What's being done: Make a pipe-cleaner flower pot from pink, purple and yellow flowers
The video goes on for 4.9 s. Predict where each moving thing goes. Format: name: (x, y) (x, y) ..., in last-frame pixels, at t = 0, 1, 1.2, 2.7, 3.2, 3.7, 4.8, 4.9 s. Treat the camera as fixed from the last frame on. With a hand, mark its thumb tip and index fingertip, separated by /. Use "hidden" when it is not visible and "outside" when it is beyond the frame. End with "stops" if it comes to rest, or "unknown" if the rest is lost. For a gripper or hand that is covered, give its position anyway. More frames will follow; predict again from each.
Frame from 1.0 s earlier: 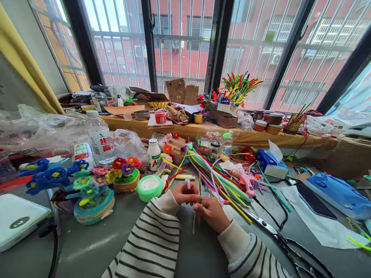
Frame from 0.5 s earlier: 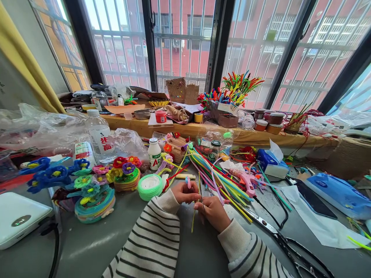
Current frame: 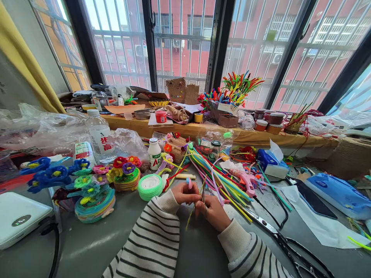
pink and purple pipe-cleaner flower: (189, 184) (189, 184) (188, 185) (188, 184) (187, 183) (187, 184) (176, 175) (176, 175)
yellow pipe cleaner: (197, 202) (194, 204) (195, 203) (195, 202) (194, 201) (195, 200) (194, 194) (194, 194)
small metal scissors: (203, 197) (201, 195) (201, 196) (203, 197) (203, 195) (205, 194) (210, 191) (210, 192)
left hand: (202, 198)/(195, 197) (202, 200)/(194, 198) (202, 197)/(196, 198) (200, 196)/(197, 198) (200, 197)/(195, 198) (200, 198)/(195, 200) (188, 177)/(192, 179) (188, 178)/(192, 179)
right hand: (198, 203)/(195, 219) (195, 205)/(197, 225) (195, 203)/(200, 224) (199, 201)/(194, 219) (198, 199)/(199, 223) (199, 197)/(201, 220) (197, 195)/(195, 203) (197, 195)/(195, 202)

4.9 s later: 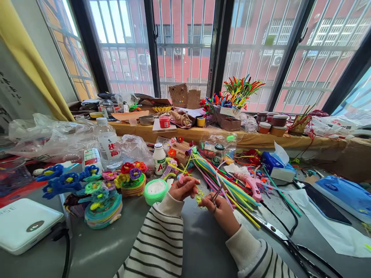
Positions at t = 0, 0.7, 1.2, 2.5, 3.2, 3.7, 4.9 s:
pink and purple pipe-cleaner flower: (181, 179) (185, 180) (187, 183) (192, 188) stops
yellow pipe cleaner: (199, 198) (201, 200) (199, 200) (201, 204) (201, 207) stops
small metal scissors: (216, 197) (218, 195) (207, 202) stops
left hand: (193, 183)/(197, 183) (200, 190)/(202, 185) (203, 192)/(200, 192) (205, 200)/(201, 202) (206, 201)/(200, 202) stops
right hand: (202, 199)/(200, 206) (210, 192)/(203, 202) (206, 210)/(194, 220) (205, 207)/(203, 229) (209, 207)/(197, 220) (202, 209)/(206, 228) (205, 206)/(208, 229)

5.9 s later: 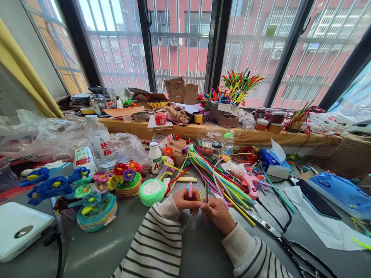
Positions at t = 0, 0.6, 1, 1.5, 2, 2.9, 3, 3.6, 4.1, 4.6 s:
yellow pipe cleaner: (196, 208) (196, 209) (198, 203) (198, 201) (198, 205) (200, 199) (198, 200) (198, 205) (198, 200) (201, 204)
small metal scissors: (207, 198) (207, 198) (207, 199) (209, 197) (208, 196) (212, 195) (206, 200) (204, 203) (205, 200) (203, 207)
left hand: (202, 205)/(197, 205) (203, 205)/(198, 205) (202, 200)/(201, 203) (201, 196)/(201, 201) (203, 199)/(201, 203) (201, 202)/(199, 206) (200, 200)/(199, 203) (201, 203)/(201, 207) (200, 197)/(199, 201) (202, 203)/(200, 208)
right hand: (201, 202)/(205, 224) (202, 205)/(202, 225) (208, 202)/(198, 221) (207, 205)/(197, 217) (203, 202)/(204, 221) (213, 196)/(197, 206) (206, 204)/(193, 210) (200, 212)/(197, 228) (202, 206)/(200, 231) (199, 216)/(199, 234)

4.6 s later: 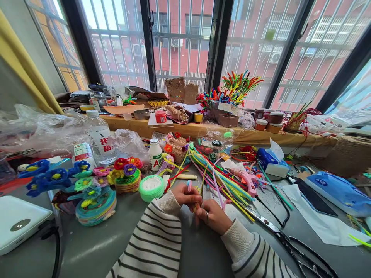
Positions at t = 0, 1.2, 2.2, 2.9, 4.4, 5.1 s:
left hand: (202, 198)/(200, 203) (202, 195)/(197, 195) (201, 192)/(196, 193) (200, 192)/(197, 193) (202, 197)/(197, 196) (202, 198)/(196, 198)
right hand: (199, 210)/(198, 229) (196, 207)/(199, 227) (196, 206)/(205, 228) (201, 208)/(194, 220) (197, 207)/(201, 227) (197, 206)/(200, 226)

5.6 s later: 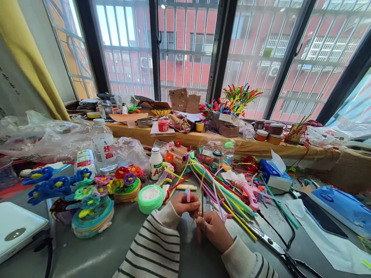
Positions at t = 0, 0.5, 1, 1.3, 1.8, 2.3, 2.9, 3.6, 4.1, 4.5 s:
pink and purple pipe-cleaner flower: (188, 195) (188, 195) (188, 193) (189, 195) (190, 196) (190, 198) (189, 198) (190, 201) stops
small metal scissors: (202, 211) (202, 211) (201, 212) (202, 211) (202, 213) (202, 211) (203, 209) (206, 207) (209, 205) (213, 204)
left hand: (201, 203)/(197, 209) (203, 206)/(197, 212) (202, 201)/(197, 207) (203, 204)/(197, 210) (203, 207)/(198, 213) (202, 210)/(197, 215) (201, 211)/(195, 217) (201, 216)/(196, 221) stops
right hand: (197, 216)/(202, 243) (197, 221)/(201, 238) (195, 217)/(202, 239) (198, 218)/(201, 241) (198, 217)/(201, 241) (199, 220)/(202, 242) (198, 218)/(205, 235) (201, 215)/(208, 238) (203, 209)/(210, 232) (208, 206)/(206, 233)

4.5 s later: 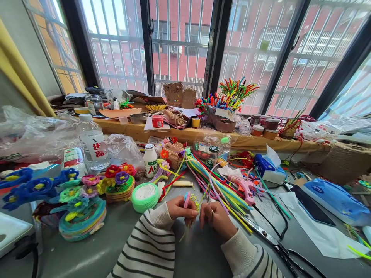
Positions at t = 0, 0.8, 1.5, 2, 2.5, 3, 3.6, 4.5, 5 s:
pink and purple pipe-cleaner flower: (187, 200) (180, 191) (183, 194) (184, 195) (185, 196) (183, 194) (183, 191) (184, 193) (186, 194)
small metal scissors: (209, 201) (199, 203) (200, 209) (199, 206) stops
left hand: (199, 213)/(193, 219) (192, 197)/(193, 206) (195, 201)/(197, 212) (196, 203)/(196, 212) (196, 205)/(195, 214) (195, 202)/(195, 211) (196, 202)/(196, 205) (197, 207)/(193, 208) (198, 209)/(193, 209)
right hand: (204, 203)/(202, 231) (195, 214)/(191, 233) (199, 218)/(193, 227) (196, 213)/(199, 230) (201, 215)/(192, 227) (200, 216)/(191, 227) (197, 208)/(200, 231) (200, 214)/(195, 232) (199, 215)/(199, 233)

